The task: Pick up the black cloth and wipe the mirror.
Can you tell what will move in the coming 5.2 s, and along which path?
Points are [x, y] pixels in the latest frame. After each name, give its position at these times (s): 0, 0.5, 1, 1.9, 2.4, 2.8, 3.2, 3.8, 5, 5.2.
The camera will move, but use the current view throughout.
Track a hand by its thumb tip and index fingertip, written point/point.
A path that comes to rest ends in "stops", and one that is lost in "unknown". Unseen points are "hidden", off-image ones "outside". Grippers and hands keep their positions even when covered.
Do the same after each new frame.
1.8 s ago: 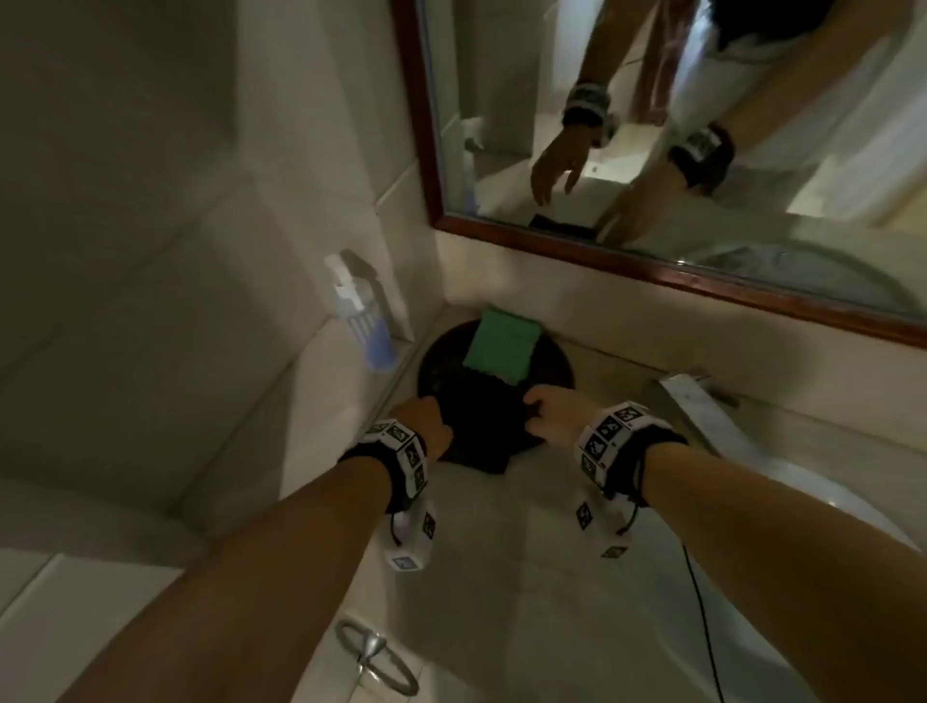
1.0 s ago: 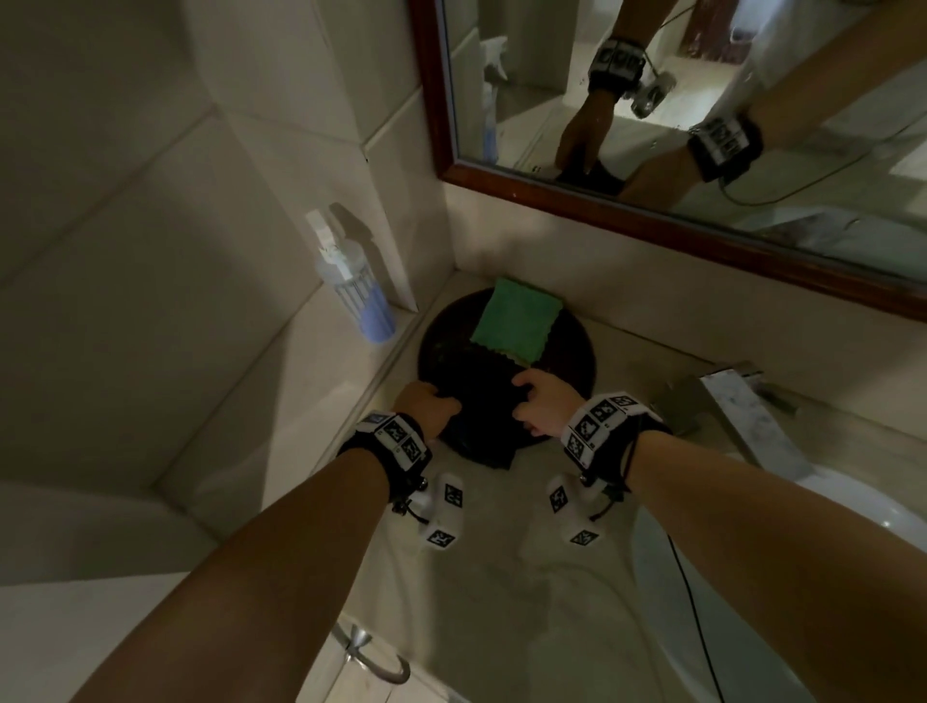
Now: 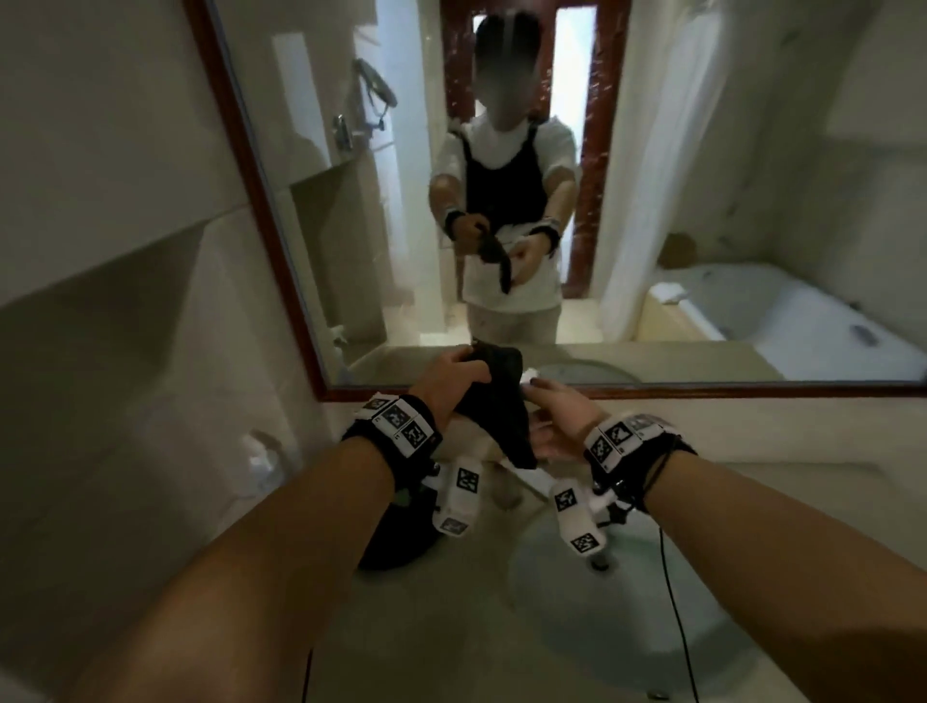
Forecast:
black cloth: [501, 401] [764, 376] outside outside outside outside outside outside outside outside
left hand: [492, 377]/[497, 364] [729, 357]/[761, 302] outside outside outside outside outside [847, 4]/outside [842, 9]/outside [840, 14]/outside
right hand: [520, 387]/[520, 386] [809, 380]/[774, 346] outside outside outside outside outside outside outside [882, 42]/outside

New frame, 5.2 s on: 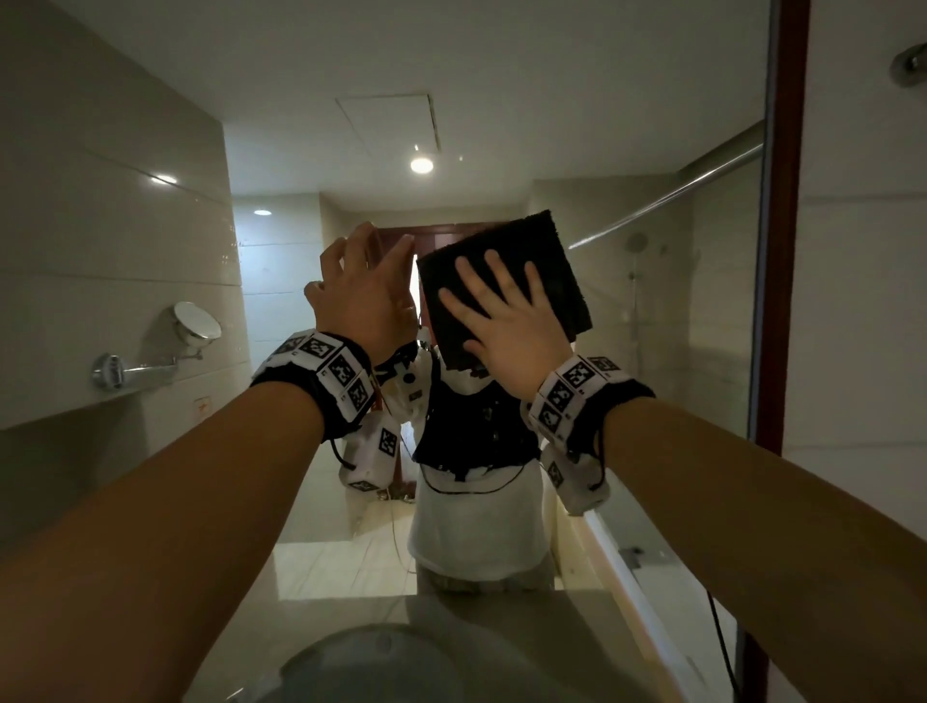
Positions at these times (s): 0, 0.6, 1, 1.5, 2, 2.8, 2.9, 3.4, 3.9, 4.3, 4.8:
black cloth: [504, 290] [549, 278] [609, 256] [548, 200] [492, 262] [556, 213] [556, 209] [485, 312] [557, 330] [655, 327] [651, 326]
left hand: [411, 317]/[401, 242] [410, 313]/[402, 242] [409, 311]/[401, 241] [399, 313]/[391, 241] [404, 315]/[387, 244] [387, 346]/[377, 280] [386, 346]/[377, 281] [389, 347]/[380, 283] [398, 360]/[406, 283] [447, 357]/[443, 288] [450, 359]/[440, 291]
right hand: [466, 341]/[446, 287] [505, 324]/[494, 265] [559, 287]/[563, 226] [491, 234]/[497, 168] [442, 306]/[435, 244] [503, 252]/[508, 185] [501, 246]/[508, 181] [440, 359]/[427, 296] [514, 381]/[504, 315] [606, 361]/[622, 293] [620, 328]/[644, 284]

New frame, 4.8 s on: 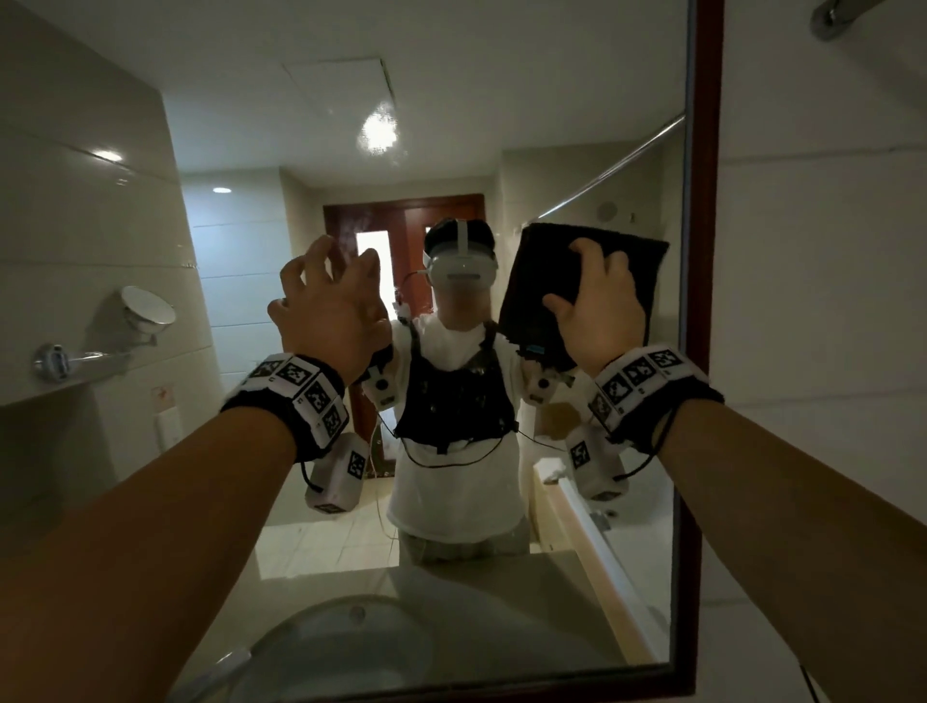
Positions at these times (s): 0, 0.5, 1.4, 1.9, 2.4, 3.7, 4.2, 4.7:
black cloth: [579, 293] [442, 277] [613, 300] [568, 378] [580, 300] [410, 166] [457, 182] [623, 177]
left hand: [382, 333]/[366, 264] [365, 333]/[361, 260] [388, 322]/[372, 271] [369, 344]/[366, 261] [382, 331]/[368, 260] [334, 296]/[323, 232] [351, 298]/[330, 241] [407, 289]/[390, 227]
right hand: [550, 296]/[572, 250] [406, 292]/[411, 249] [580, 299]/[604, 272] [535, 389]/[552, 366] [548, 298]/[569, 279] [377, 185]/[373, 133] [426, 193]/[428, 140] [591, 184]/[605, 132]

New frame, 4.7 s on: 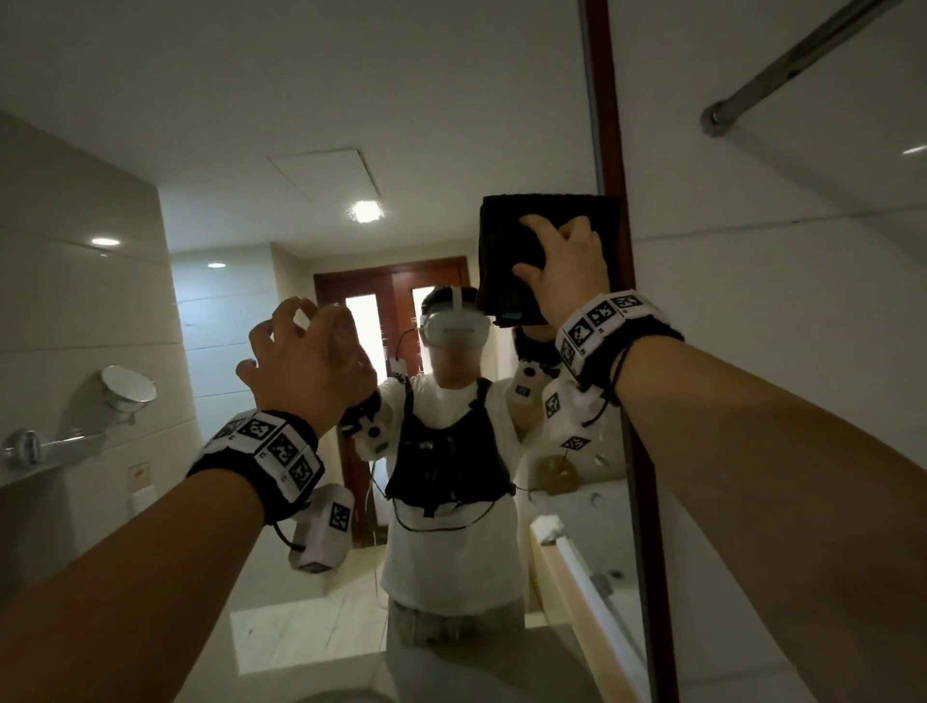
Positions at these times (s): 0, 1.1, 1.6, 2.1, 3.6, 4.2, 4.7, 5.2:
black cloth: [547, 258] [499, 393] [459, 438] [523, 430] [404, 464] [406, 512] [465, 399] [459, 460]
left hand: [351, 371]/[333, 314] [345, 426]/[332, 380] [324, 447]/[314, 405] [320, 446]/[313, 403] [290, 495]/[287, 432] [289, 495]/[288, 431] [288, 499]/[289, 430] [293, 492]/[290, 431]
right hand: [519, 266]/[527, 220] [466, 402]/[482, 376] [429, 456]/[441, 433] [495, 429]/[514, 415] [379, 478]/[389, 465] [384, 531]/[393, 523] [446, 386]/[465, 374] [435, 458]/[453, 448]

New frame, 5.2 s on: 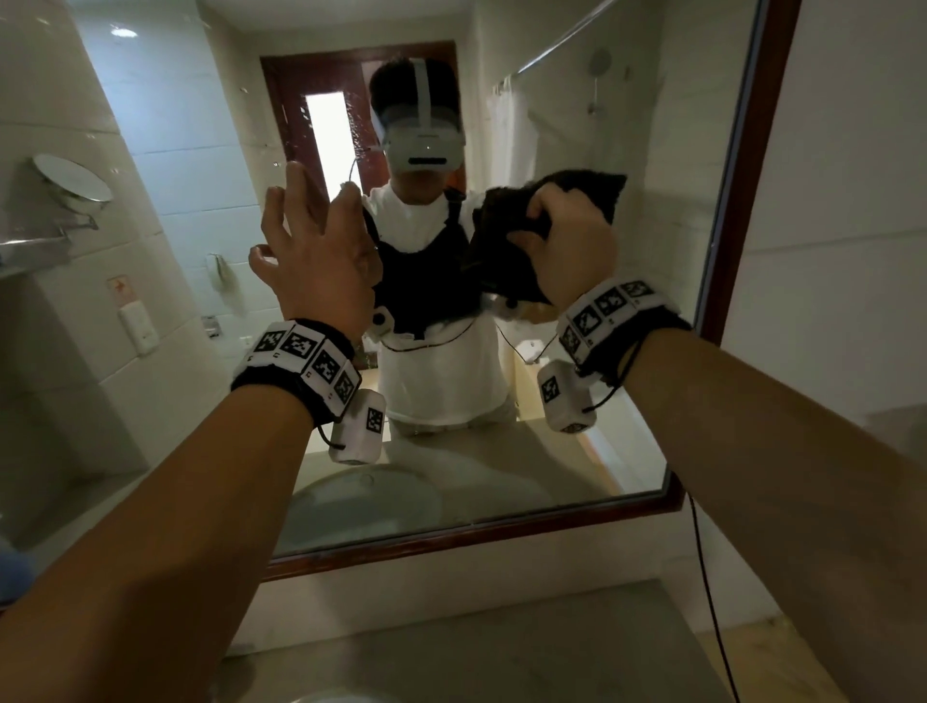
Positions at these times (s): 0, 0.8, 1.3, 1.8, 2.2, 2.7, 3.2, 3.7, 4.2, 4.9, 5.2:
black cloth: [542, 233] [586, 277] [654, 206] [645, 304] [662, 257] [652, 203] [646, 238] [583, 92] [523, 202] [538, 355] [531, 386]
left hand: [354, 267]/[346, 191] [443, 275]/[442, 199] [450, 278]/[451, 202] [460, 276]/[458, 203] [473, 235]/[452, 180] [461, 251]/[454, 183] [437, 241]/[432, 169] [414, 240]/[399, 159] [418, 244]/[390, 170] [423, 358]/[405, 290] [418, 362]/[405, 293]
right hand: [515, 231]/[534, 220] [558, 284]/[571, 276] [632, 195]/[652, 190] [625, 311]/[639, 298] [639, 258]/[658, 244] [623, 206]/[644, 188] [620, 243]/[642, 221] [540, 99]/[564, 45] [486, 230]/[501, 197] [513, 378]/[519, 351] [510, 405]/[518, 386]

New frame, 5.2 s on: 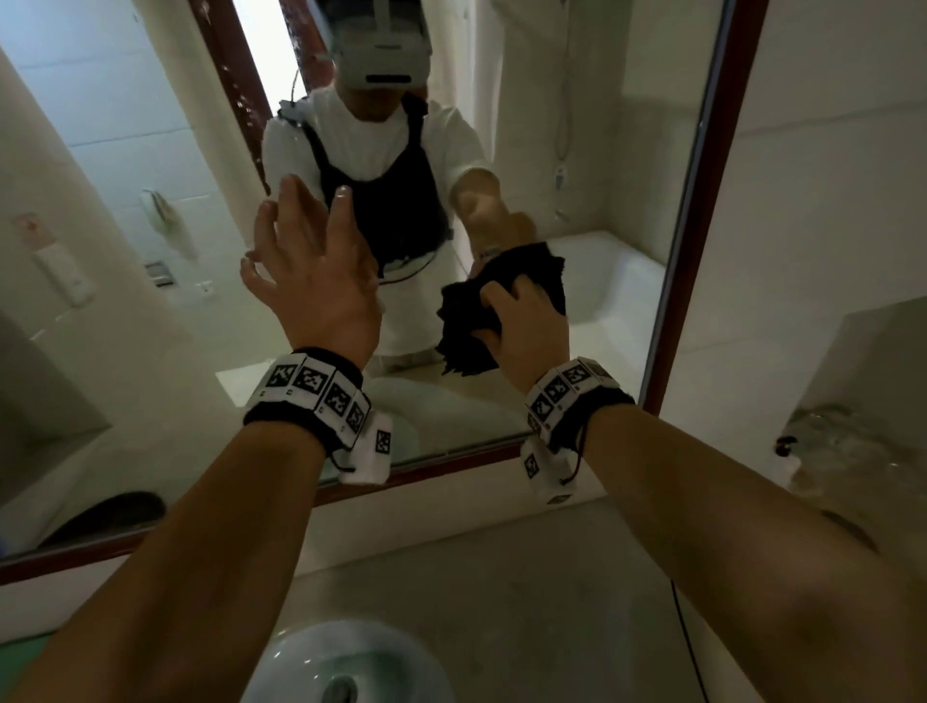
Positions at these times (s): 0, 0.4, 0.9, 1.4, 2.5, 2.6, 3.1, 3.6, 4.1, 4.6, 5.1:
black cloth: [500, 306] [502, 321] [612, 287] [621, 202] [601, 384] [599, 385] [508, 348] [497, 360] [480, 413] [363, 415] [427, 344]
left hand: [368, 283]/[341, 197] [366, 277]/[343, 195] [442, 310]/[402, 249] [437, 309]/[398, 248] [438, 365]/[389, 312] [434, 370]/[388, 312] [358, 385]/[329, 330] [348, 378]/[310, 318] [305, 403]/[271, 351] [206, 428]/[172, 375] [224, 394]/[149, 355]
right hand: [478, 327]/[486, 306] [480, 341]/[486, 323] [603, 301]/[611, 284] [604, 207]/[616, 189] [599, 404]/[604, 394] [593, 403]/[598, 392] [493, 366]/[501, 350] [486, 380]/[494, 368] [467, 435]/[474, 426] [348, 436]/[355, 423] [418, 353]/[426, 340]

